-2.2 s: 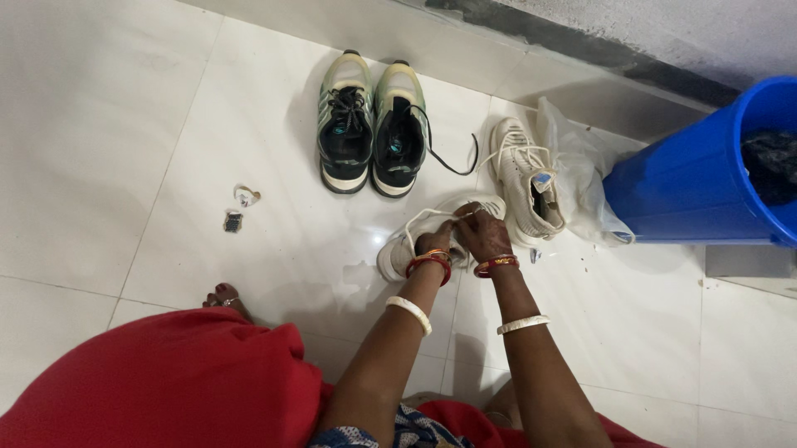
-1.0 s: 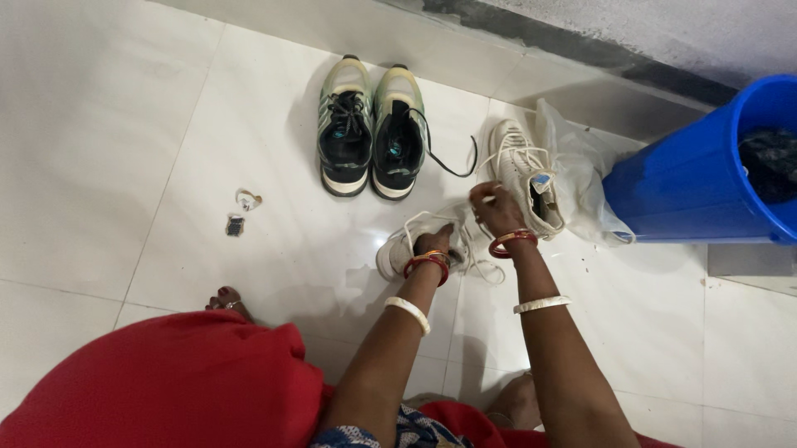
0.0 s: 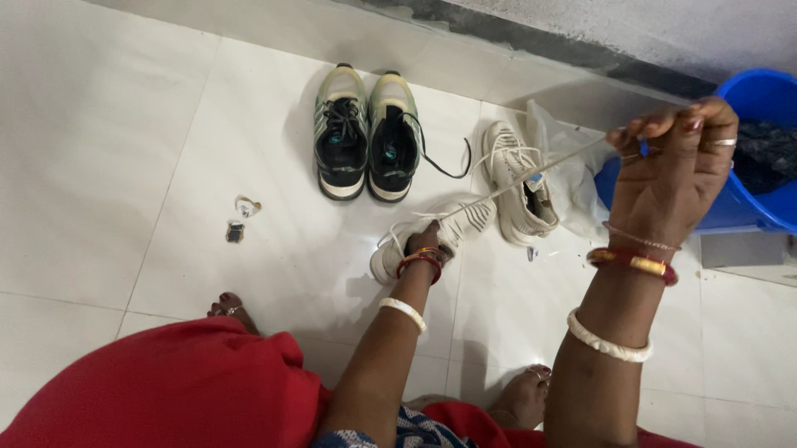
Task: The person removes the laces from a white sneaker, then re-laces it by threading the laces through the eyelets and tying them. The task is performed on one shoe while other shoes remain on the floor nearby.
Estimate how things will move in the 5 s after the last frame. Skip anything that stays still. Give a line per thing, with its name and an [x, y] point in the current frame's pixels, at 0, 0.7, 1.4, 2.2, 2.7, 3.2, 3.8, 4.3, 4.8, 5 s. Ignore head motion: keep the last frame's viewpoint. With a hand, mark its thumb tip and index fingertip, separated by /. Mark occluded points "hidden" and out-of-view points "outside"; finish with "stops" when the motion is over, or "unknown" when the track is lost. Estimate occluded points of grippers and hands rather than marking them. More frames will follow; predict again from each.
white sneaker: [432, 238] [421, 209] [418, 208] [420, 212] stops
white shoelace: [521, 179] [473, 190] [451, 189] [439, 181] [436, 189] [423, 187] [429, 182] [429, 184] [436, 195] [453, 191]
left hand: [436, 219]/[434, 237] [439, 219]/[420, 219] [418, 217]/[403, 194] [419, 223]/[413, 203] [423, 225]/[416, 209] [427, 228]/[420, 213] [421, 231]/[417, 212] stops
right hand: [688, 116]/[682, 118] [498, 173]/[489, 160] [465, 194]/[464, 181] [447, 144]/[434, 153] [444, 185]/[439, 190] [420, 194]/[426, 194] [427, 205]/[435, 201] [432, 203]/[434, 197] [441, 185]/[440, 199] [474, 154]/[468, 172]

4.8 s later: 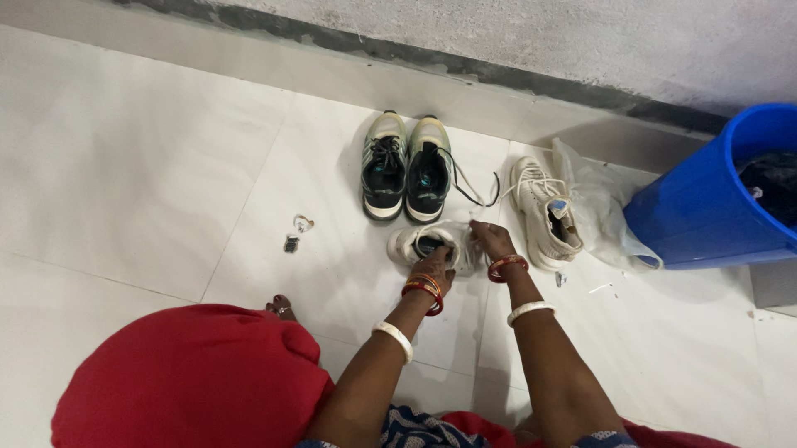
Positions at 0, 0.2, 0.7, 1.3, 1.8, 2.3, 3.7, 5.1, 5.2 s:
white shoelace: [468, 233] [482, 227] [495, 235] [527, 236] [483, 240] [477, 242] [473, 241] stops
left hand: [454, 271]/[446, 250] [454, 267]/[447, 249] [456, 262]/[445, 252] [459, 267]/[449, 251] [463, 247]/[449, 251] [460, 242]/[449, 249] [460, 264]/[446, 243] stops
right hand: [473, 223]/[473, 236] [501, 194]/[496, 211] [553, 175]/[536, 175] [590, 189]/[586, 185] [500, 248]/[498, 246] [493, 251]/[496, 251] [483, 250]/[484, 248] [476, 256]/[482, 257] [476, 258]/[481, 258]

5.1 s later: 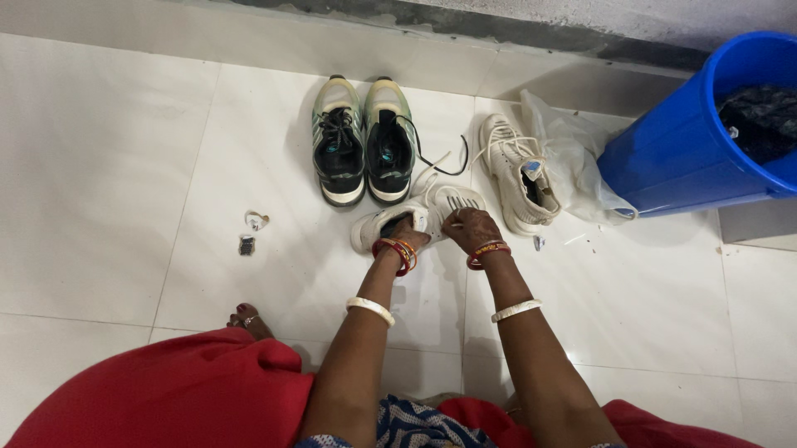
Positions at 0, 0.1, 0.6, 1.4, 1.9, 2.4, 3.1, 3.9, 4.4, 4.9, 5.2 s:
white shoelace: [436, 212] [436, 211] [435, 209] [436, 210] [436, 211] [436, 209] [433, 206] [437, 212] [470, 211] [493, 212] [472, 245]
left hand: [429, 238]/[415, 218] [429, 239]/[412, 218] [438, 248]/[417, 217] [438, 245]/[418, 226] [438, 240]/[417, 222] [437, 239]/[417, 220] [433, 222]/[411, 210] [438, 230]/[425, 225] [430, 220]/[420, 219] [406, 204]/[415, 207] [424, 229]/[421, 236]
right hand: [443, 227]/[450, 227] [443, 229]/[449, 228] [445, 228]/[448, 228] [442, 227]/[448, 228] [443, 228]/[450, 227] [441, 234]/[447, 234] [443, 236]/[454, 235] [439, 243]/[453, 242] [553, 191]/[553, 203] [613, 167]/[606, 178] [477, 194]/[476, 189]

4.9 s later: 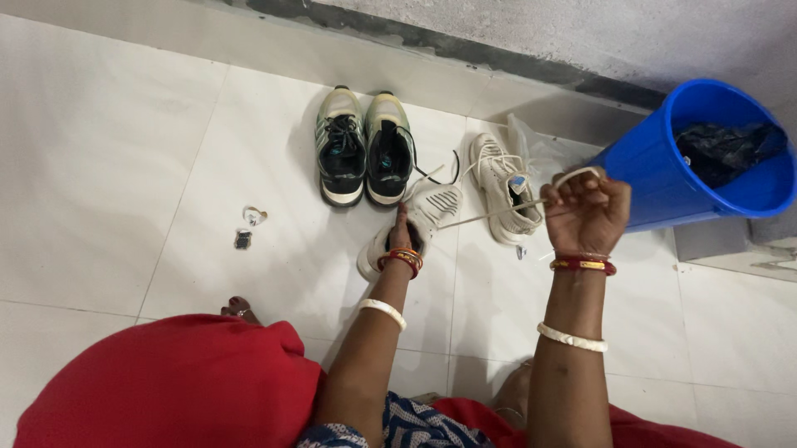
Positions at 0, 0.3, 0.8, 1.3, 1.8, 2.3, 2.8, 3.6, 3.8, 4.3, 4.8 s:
white shoelace: [496, 213] [467, 246] [428, 220] [428, 223] [425, 225] [422, 222] [421, 222] [421, 221] [420, 225] stops
left hand: [400, 207]/[408, 211] [416, 232]/[412, 239] [411, 229]/[410, 239] [410, 228]/[414, 239] [414, 230]/[411, 245] [411, 222]/[414, 231] [411, 226]/[412, 233] [410, 231]/[410, 235] [410, 234]/[414, 238] stops
right hand: [604, 178]/[597, 187] [473, 199]/[473, 194] [431, 228]/[431, 222] [427, 228]/[435, 225] [428, 225]/[434, 225] [423, 223]/[428, 221] [424, 224]/[422, 217] [421, 229]/[424, 221] [420, 232]/[423, 224] stops

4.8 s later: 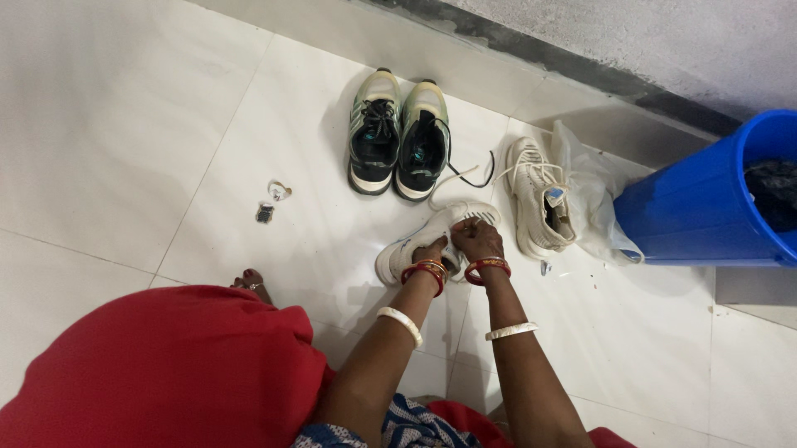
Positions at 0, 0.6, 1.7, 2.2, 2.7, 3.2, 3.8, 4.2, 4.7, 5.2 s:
white shoelace: [453, 229] [451, 230] [449, 231] [450, 230] [449, 228] [451, 230] [461, 226] [454, 223] [451, 222] [468, 214]
right hand: [454, 236]/[458, 231] [453, 230]/[461, 234] [454, 232]/[458, 242] [454, 228]/[458, 234] [452, 225]/[457, 229] [455, 228]/[459, 231] [454, 232]/[463, 224] [450, 230]/[449, 226] [450, 230]/[454, 229] [506, 175]/[502, 176]

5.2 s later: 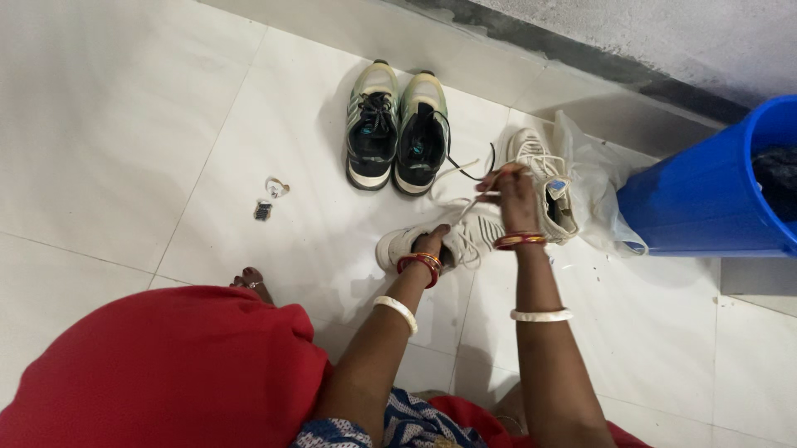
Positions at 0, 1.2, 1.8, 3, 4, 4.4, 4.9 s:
white sneaker: [440, 243] [454, 246] [462, 248] [457, 240] stops
white shoelace: [467, 210] [477, 217] [548, 227] [480, 218] stops
left hand: [447, 225]/[439, 238] [477, 245]/[460, 246] [472, 277]/[455, 237] [467, 242]/[450, 229] [471, 245]/[458, 233] [466, 249]/[458, 228] [461, 244]/[451, 232]
right hand: [505, 170]/[501, 172] [485, 203]/[481, 209] [634, 198]/[624, 200] [478, 246]/[481, 247] [473, 253]/[477, 243] [471, 256]/[478, 249] [471, 251]/[472, 247]

